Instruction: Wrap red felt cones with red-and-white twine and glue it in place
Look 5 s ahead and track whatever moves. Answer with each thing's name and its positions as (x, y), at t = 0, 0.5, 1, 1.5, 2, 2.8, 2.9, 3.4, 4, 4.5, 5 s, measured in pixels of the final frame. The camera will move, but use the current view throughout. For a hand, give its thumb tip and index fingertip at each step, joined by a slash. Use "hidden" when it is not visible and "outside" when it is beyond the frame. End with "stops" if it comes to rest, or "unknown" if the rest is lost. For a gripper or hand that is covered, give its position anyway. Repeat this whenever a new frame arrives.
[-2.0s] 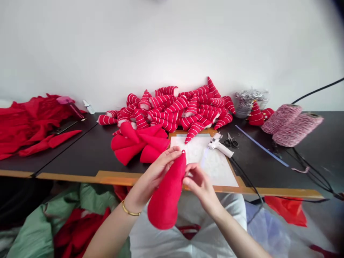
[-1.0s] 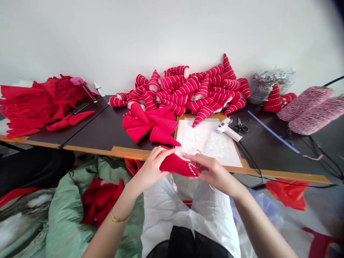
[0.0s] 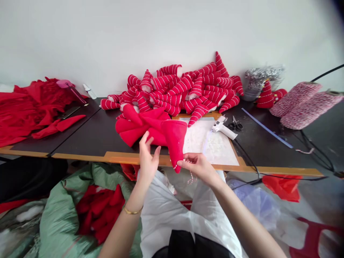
red felt cone: (175, 140) (166, 149) (167, 148) (165, 147) (166, 142) (169, 144) (169, 144) (171, 141) (176, 142) (176, 146) (172, 146)
red-and-white twine strand: (184, 163) (175, 167) (175, 164) (173, 165) (177, 158) (178, 158) (178, 159) (178, 156) (179, 161) (180, 160) (178, 158)
left hand: (163, 145)/(152, 136) (168, 139)/(168, 139) (157, 134)/(172, 140) (153, 137)/(168, 138) (172, 140)/(168, 135) (170, 138)/(172, 139) (167, 136)/(175, 142) (159, 131)/(177, 135) (175, 137)/(161, 127) (174, 135)/(180, 135) (163, 134)/(180, 133)
right hand: (176, 164)/(177, 166) (172, 168)/(174, 172) (174, 164)/(177, 168) (172, 164)/(172, 167) (176, 155)/(178, 161) (177, 157)/(180, 160) (178, 158)/(180, 160) (175, 156)/(178, 159) (174, 161)/(180, 162) (180, 159)/(182, 165) (178, 157)/(176, 160)

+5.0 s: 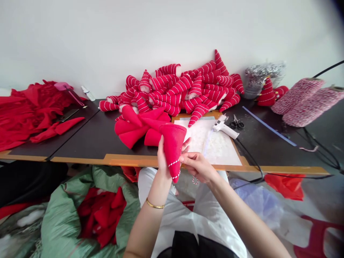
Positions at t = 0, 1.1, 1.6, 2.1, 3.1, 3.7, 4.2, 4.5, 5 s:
red-and-white twine strand: (180, 160) (178, 170) (183, 163) (183, 161) (182, 161) (176, 161) (177, 164) (180, 164) (180, 161)
left hand: (163, 135)/(180, 134) (179, 143)/(164, 132) (173, 143)/(179, 139) (185, 149)/(171, 140) (169, 140)/(182, 139) (163, 140)/(178, 138) (182, 146)/(165, 133) (181, 146)/(176, 141) (167, 139)/(182, 138)
right hand: (179, 158)/(177, 162) (177, 170)/(180, 174) (181, 163)/(182, 166) (182, 163)/(182, 167) (182, 159)/(185, 164) (177, 159)/(176, 163) (175, 163)/(177, 166) (178, 163)/(182, 165) (180, 158)/(184, 164)

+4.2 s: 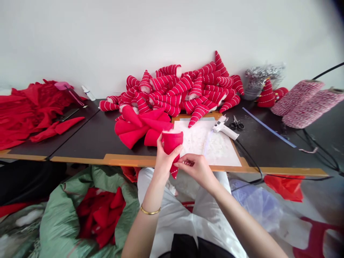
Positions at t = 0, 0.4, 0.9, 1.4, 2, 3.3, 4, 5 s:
red felt cone: (173, 148) (174, 154) (175, 153) (175, 150) (172, 155) (175, 154) (175, 159) (174, 158)
red-and-white twine strand: (176, 165) (180, 164) (180, 161) (180, 158) (180, 162) (182, 157) (182, 159) (179, 161)
left hand: (182, 146)/(165, 133) (181, 146)/(176, 141) (167, 139)/(182, 138) (165, 141)/(164, 136) (175, 145)/(169, 138) (162, 141)/(179, 141) (174, 145)/(177, 144) (179, 150)/(170, 139)
right hand: (175, 164)/(177, 166) (178, 163)/(182, 165) (180, 159)/(184, 164) (179, 156)/(181, 160) (179, 161)/(183, 166) (182, 157)/(183, 163) (182, 159)/(183, 164) (177, 161)/(181, 165)

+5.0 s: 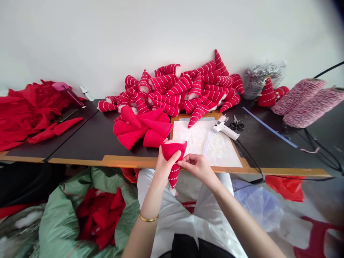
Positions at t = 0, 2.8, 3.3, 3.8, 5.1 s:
red felt cone: (174, 160) (151, 163) (55, 216) (170, 165) hidden
red-and-white twine strand: (178, 163) (143, 176) (75, 225) (177, 161) (186, 168)
left hand: (179, 151)/(169, 139) (210, 187)/(208, 192) unknown
right hand: (177, 163)/(181, 166) (158, 181)/(150, 183) (69, 231)/(82, 223) (176, 160)/(177, 165) (185, 165)/(187, 171)

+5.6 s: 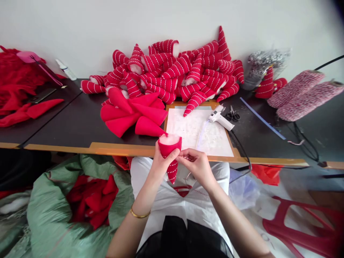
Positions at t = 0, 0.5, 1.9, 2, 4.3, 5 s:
red felt cone: (170, 156) (171, 162) (173, 164) (173, 164) (172, 165) (172, 168)
red-and-white twine strand: (178, 158) (182, 151) (184, 152) (184, 152) (190, 147) (191, 148)
left hand: (178, 149)/(166, 135) (167, 145)/(181, 150) (177, 167)/(182, 157) (175, 166)/(183, 157) (171, 153)/(180, 157) (166, 156)/(180, 158)
right hand: (175, 157)/(177, 158) (182, 151)/(183, 154) (182, 151)/(183, 153) (182, 151)/(182, 153) (190, 148)/(188, 143) (190, 147)/(188, 142)

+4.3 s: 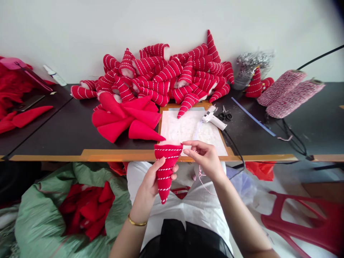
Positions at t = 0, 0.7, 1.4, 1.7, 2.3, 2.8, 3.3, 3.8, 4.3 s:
red felt cone: (167, 168) (167, 172) (174, 159) (175, 158) (180, 156) (182, 151) (181, 148) (179, 152) (174, 139)
red-and-white twine strand: (183, 150) (184, 151) (183, 145) (183, 146) (186, 143) (189, 140) (188, 142) (186, 142) (189, 140)
left hand: (165, 156)/(175, 160) (160, 160)/(175, 161) (172, 150)/(175, 144) (183, 146)/(186, 140) (182, 144)/(185, 144) (183, 143)/(185, 142) (186, 144)/(184, 143) (185, 146)/(181, 144) (169, 133)/(162, 130)
right hand: (183, 151)/(181, 145) (183, 149)/(181, 145) (183, 144)/(183, 148) (183, 145)/(182, 149) (189, 143)/(186, 145) (187, 136)/(186, 144) (185, 140)/(189, 144) (186, 137)/(188, 144) (216, 121)/(215, 117)

